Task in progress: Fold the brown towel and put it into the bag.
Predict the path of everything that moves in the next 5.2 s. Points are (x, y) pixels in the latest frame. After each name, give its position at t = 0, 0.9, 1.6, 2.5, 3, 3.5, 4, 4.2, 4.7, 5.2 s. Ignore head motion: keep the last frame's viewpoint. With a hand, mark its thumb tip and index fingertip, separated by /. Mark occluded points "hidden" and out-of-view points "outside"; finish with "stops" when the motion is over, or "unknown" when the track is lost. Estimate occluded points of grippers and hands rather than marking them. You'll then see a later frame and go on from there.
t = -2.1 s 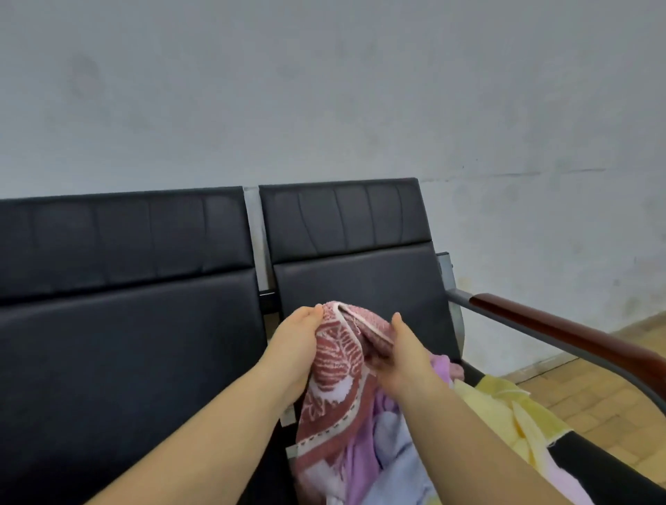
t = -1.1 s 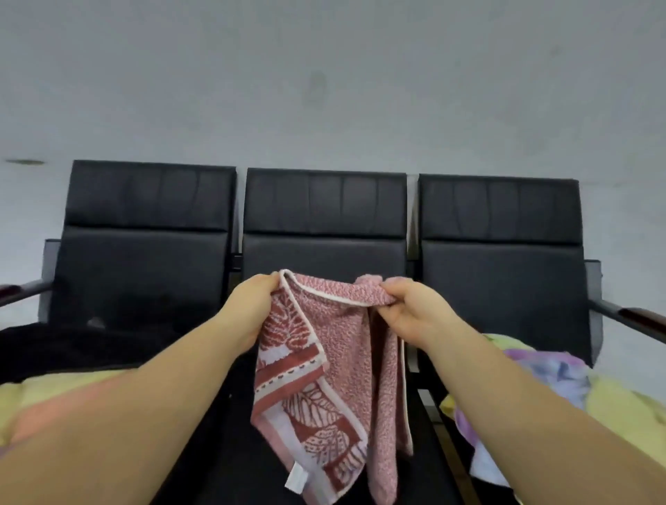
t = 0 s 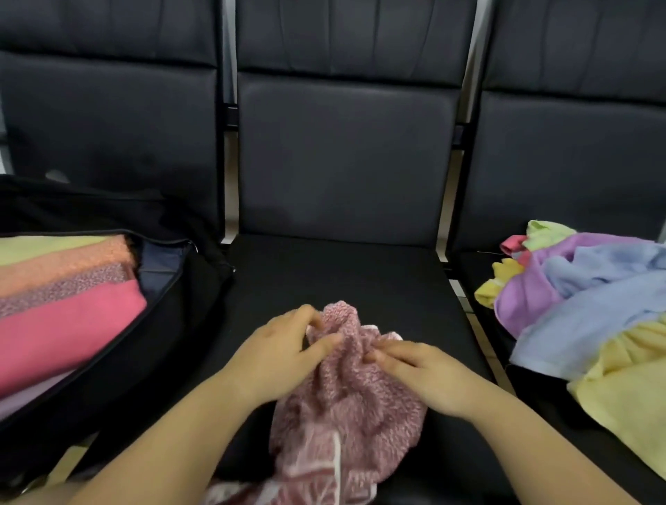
reddish-brown leaf-patterned towel: (346, 411) outside outside outside outside outside (359, 446) (353, 450) (350, 376) (351, 328)
left hand: (341, 330)/(330, 328) (329, 497)/(323, 437) (369, 428)/(366, 421) (370, 466)/(373, 485) (242, 369)/(230, 372) (171, 438)/(190, 416) (226, 302)/(229, 308) (311, 367)/(267, 315) (317, 322)/(286, 287) (327, 270)/(303, 245)
right hand: (370, 354)/(355, 352) (380, 420)/(373, 438) outside/(353, 463) outside/(398, 485) (484, 482)/(497, 485) (534, 453)/(494, 420) (497, 329)/(493, 318) (397, 377)/(437, 328) (387, 327)/(416, 297) (380, 277)/(405, 257)

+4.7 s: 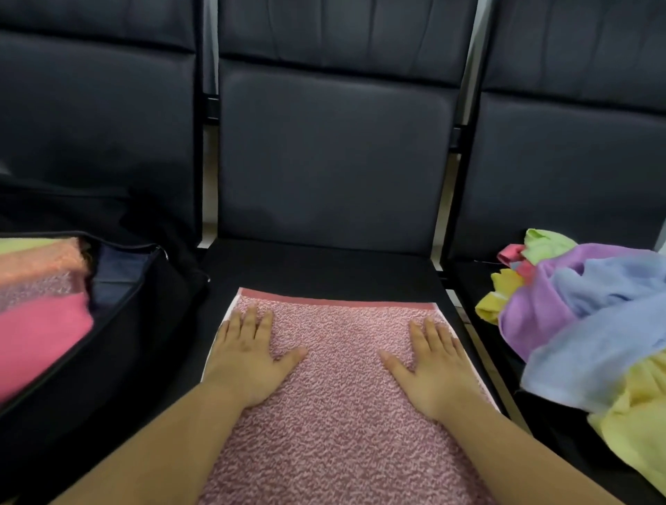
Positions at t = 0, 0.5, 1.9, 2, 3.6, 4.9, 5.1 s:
reddish-brown leaf-patterned towel: (341, 406) (341, 346) (347, 429) (350, 433) (347, 492) (341, 364) (344, 366)
left hand: (305, 342)/(269, 300) (315, 281)/(289, 252) (215, 417)/(201, 408) (216, 408)/(198, 412) (160, 279)/(145, 313) (283, 432)/(244, 355) (247, 409)/(197, 334)
right hand: (385, 349)/(415, 313) (374, 289)/(400, 267) (476, 423)/(491, 426) (482, 421)/(495, 431) (601, 322)/(571, 328) (418, 441)/(432, 380) (459, 447)/(481, 395)

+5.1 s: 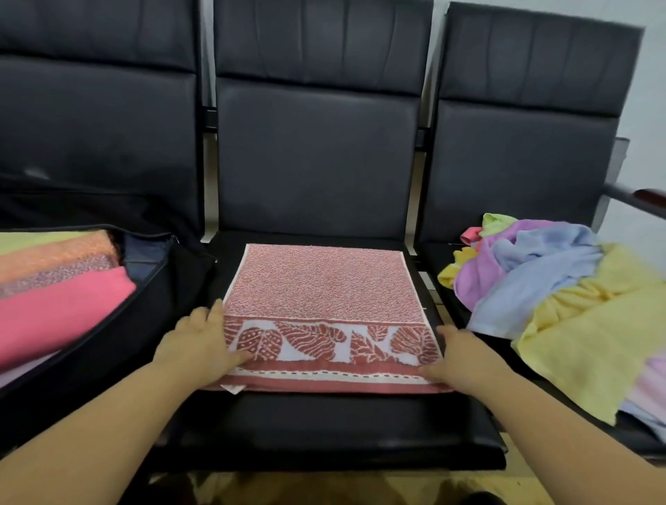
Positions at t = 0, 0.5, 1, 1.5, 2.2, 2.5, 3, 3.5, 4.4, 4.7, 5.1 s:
reddish-brown leaf-patterned towel: (328, 315) (325, 318) (326, 308) (334, 277) (331, 331) (332, 335) (336, 355) (338, 357) (331, 337) (325, 342) (319, 348)
left hand: (255, 348)/(212, 297) (216, 365)/(213, 382) (205, 286)/(223, 280) (116, 74)/(135, 78) (228, 232)/(240, 228) (231, 248)/(241, 246) (233, 345)/(228, 345) (313, 344)/(305, 304) (234, 411)/(242, 373) (229, 403)/(231, 390) (230, 392)/(220, 397)
right hand: (415, 369)/(435, 335) (427, 361)/(434, 367) (452, 315)/(437, 309) (567, 105)/(540, 112) (433, 252)/(438, 244) (451, 273)/(445, 268) (431, 349)/(438, 342) (317, 350)/(334, 314) (232, 409)/(237, 376) (219, 421)/(234, 382) (213, 422)/(240, 399)

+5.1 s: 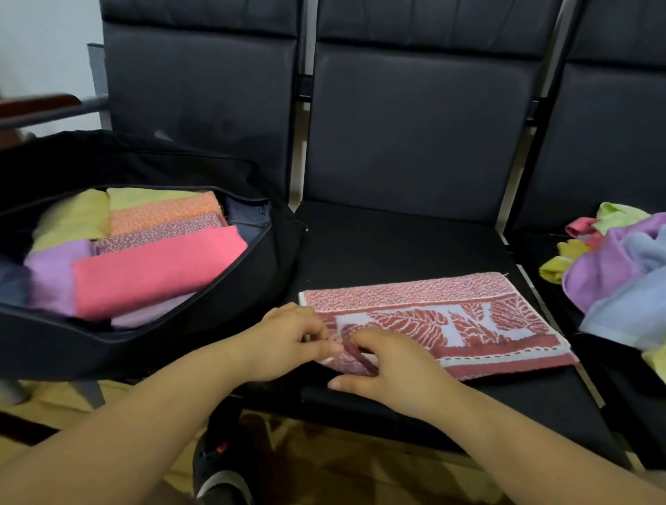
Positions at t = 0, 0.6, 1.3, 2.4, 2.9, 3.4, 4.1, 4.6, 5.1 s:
reddish-brown leaf-patterned towel: (432, 325) (456, 304) (473, 342) (485, 322) (462, 318) (445, 335) (282, 213) (145, 187) (146, 219)
left hand: (346, 353)/(328, 356) (386, 254)/(372, 254) (425, 329)/(403, 314) (437, 310)/(415, 307) (422, 278)/(392, 288) (424, 288)/(384, 300) (286, 178)/(281, 174) (113, 155)/(115, 178) (116, 216)/(94, 206)
right hand: (325, 378)/(346, 362) (501, 306)/(475, 307) (520, 333)/(526, 313) (500, 376)/(492, 322) (493, 302)/(500, 295) (482, 310)/(487, 324) (309, 236)/(329, 228) (198, 171)/(209, 166) (181, 196)/(199, 189)

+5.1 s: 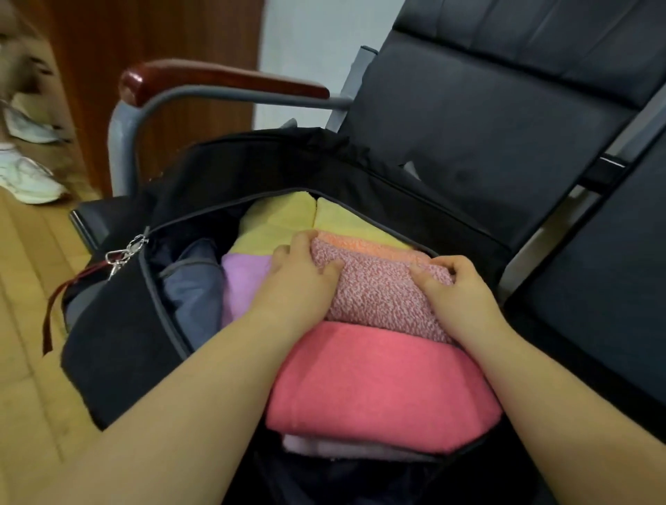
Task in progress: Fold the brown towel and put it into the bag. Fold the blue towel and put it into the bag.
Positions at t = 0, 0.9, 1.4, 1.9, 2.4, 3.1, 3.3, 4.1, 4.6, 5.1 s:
reddish-brown leaf-patterned towel: (380, 289) (382, 287) (336, 243) stops
left hand: (338, 256)/(316, 228) (389, 294)/(357, 244) outside unknown
right hand: (413, 262)/(428, 256) (419, 335)/(438, 277) outside unknown

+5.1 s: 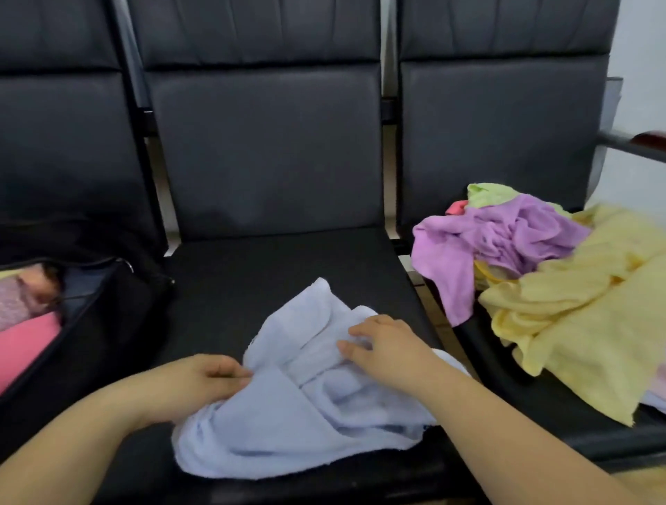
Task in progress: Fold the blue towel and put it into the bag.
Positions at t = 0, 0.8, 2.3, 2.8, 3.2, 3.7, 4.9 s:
light blue towel: (312, 396) (317, 464) outside (311, 419) (305, 394) (306, 339) (307, 372)
left hand: (266, 391)/(261, 393) (292, 363)/(286, 334) (112, 413)/(95, 453) (161, 319)/(173, 335) (251, 344)/(223, 310) (266, 284)/(236, 256) (202, 370)/(188, 342)
right hand: (337, 342)/(343, 327) (326, 401)/(359, 389) (436, 364)/(435, 379) (420, 297)/(420, 305) (337, 331)/(364, 298) (329, 277)/(354, 253) (387, 341)/(399, 300)

